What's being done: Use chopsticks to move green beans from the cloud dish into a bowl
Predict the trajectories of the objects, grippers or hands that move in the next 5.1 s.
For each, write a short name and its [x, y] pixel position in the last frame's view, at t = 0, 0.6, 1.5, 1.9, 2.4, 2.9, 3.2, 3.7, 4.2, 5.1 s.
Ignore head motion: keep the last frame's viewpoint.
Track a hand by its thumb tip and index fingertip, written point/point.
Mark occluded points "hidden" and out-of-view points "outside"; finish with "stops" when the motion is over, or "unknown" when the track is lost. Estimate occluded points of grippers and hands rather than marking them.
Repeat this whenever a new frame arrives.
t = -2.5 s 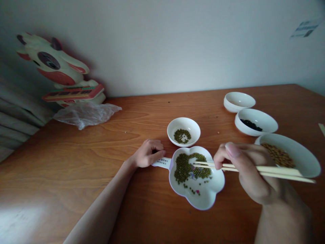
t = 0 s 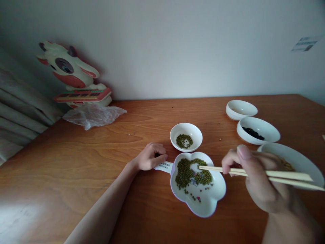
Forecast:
pair of wooden chopsticks: [259, 175] [252, 173] [244, 173] [247, 175] [243, 175] [244, 174] [246, 175] [241, 174] [241, 174] [248, 175]
right hand: [238, 152]/[229, 175] [231, 152]/[225, 173] [226, 152]/[218, 173] [229, 154]/[220, 175] [225, 154]/[217, 174] stops

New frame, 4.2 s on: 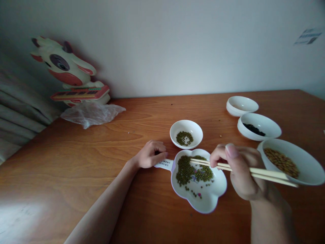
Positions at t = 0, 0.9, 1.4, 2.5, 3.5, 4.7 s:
pair of wooden chopsticks: [243, 170] [250, 171] [251, 172] [250, 171] [258, 162] [272, 211]
right hand: [226, 149]/[217, 171] [228, 148]/[218, 169] [229, 148]/[218, 169] [227, 151]/[218, 170] [297, 143]/[229, 154] [279, 200]/[269, 214]

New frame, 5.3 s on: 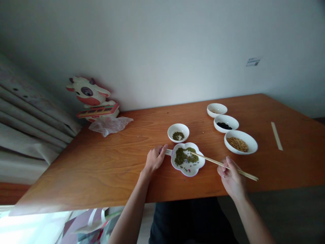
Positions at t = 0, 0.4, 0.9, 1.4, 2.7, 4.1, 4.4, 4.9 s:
pair of wooden chopsticks: [224, 165] [222, 164] [225, 166] [227, 165] [223, 175] [217, 179] [221, 176] [219, 177]
cloud-shaped dish with handle: [188, 159] [190, 163] [190, 164] [190, 166] [189, 170] stops
left hand: [166, 146]/[162, 156] [165, 163]/[165, 177] [164, 162]/[164, 179] [163, 162]/[161, 181] [161, 172]/[159, 186] [162, 173]/[159, 185] stops
right hand: [228, 159]/[227, 169] [226, 158]/[220, 152] [229, 159]/[225, 162] [231, 158]/[231, 169] [230, 161]/[226, 177] [219, 169]/[215, 183] [229, 164]/[221, 180] [224, 167]/[216, 181]

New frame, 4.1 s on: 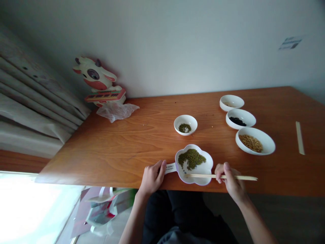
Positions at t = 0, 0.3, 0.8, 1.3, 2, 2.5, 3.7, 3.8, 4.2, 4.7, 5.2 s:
pair of wooden chopsticks: [222, 177] [228, 174] [225, 175] [223, 178] [227, 177] [214, 135] [219, 135] [221, 135] [219, 137] [225, 139] [220, 139]
cloud-shaped dish with handle: [194, 165] [194, 165] [194, 165] [194, 165] [194, 166] [194, 167] [200, 163] stops
left hand: [165, 164]/[162, 174] [166, 165]/[162, 174] [165, 165]/[162, 174] [165, 164]/[161, 175] [166, 165]/[161, 175] [166, 166]/[162, 175] [181, 171]/[173, 171] [180, 170]/[172, 172] [175, 168]/[172, 174] [168, 164]/[166, 175] [169, 165]/[167, 176]
right hand: [226, 167]/[219, 180] [239, 164]/[227, 178] [232, 166]/[221, 179] [228, 171]/[218, 183] [232, 168]/[220, 180] [201, 133]/[206, 145] [200, 134]/[214, 144] [201, 135]/[214, 146] [200, 137]/[213, 147] [207, 139]/[215, 150] [204, 137]/[210, 150]

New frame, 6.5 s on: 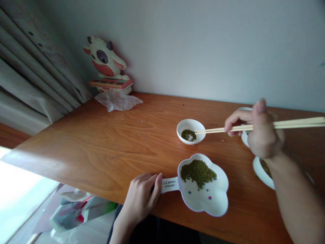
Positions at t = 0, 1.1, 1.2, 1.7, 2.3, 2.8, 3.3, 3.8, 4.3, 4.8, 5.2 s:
pair of wooden chopsticks: [259, 127] [222, 128] [223, 128] [228, 130] [231, 136] [225, 138] [240, 138] [258, 164] [237, 166] stops
cloud-shaped dish with handle: [203, 184] [201, 184] [200, 184] [199, 185] [200, 189] stops
small white bowl of green beans: [191, 131] [194, 134] [194, 134] [201, 140] [216, 146] [216, 147] [228, 156] [222, 151] stops
right hand: [258, 100]/[228, 132] [210, 113]/[209, 139] [211, 112]/[209, 138] [212, 113]/[220, 140] [210, 120]/[227, 147] [205, 125]/[226, 150] [217, 126]/[228, 150] [226, 154]/[229, 179] [210, 157]/[217, 177] stops

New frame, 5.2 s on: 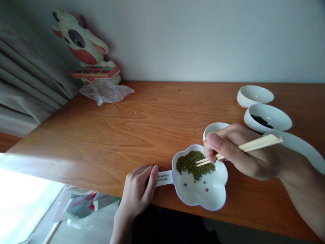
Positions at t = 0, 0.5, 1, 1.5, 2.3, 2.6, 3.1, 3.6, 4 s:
pair of wooden chopsticks: [239, 150] [237, 148] [286, 130] [261, 148] [239, 150] [241, 151] [240, 153] [235, 157] [247, 150]
right hand: [208, 142]/[218, 164] [206, 139]/[218, 164] [289, 96]/[260, 139] [220, 141]/[228, 165] [207, 142]/[218, 166] [206, 142]/[220, 167] [207, 143]/[219, 168] [202, 149]/[214, 168] [214, 142]/[223, 166]

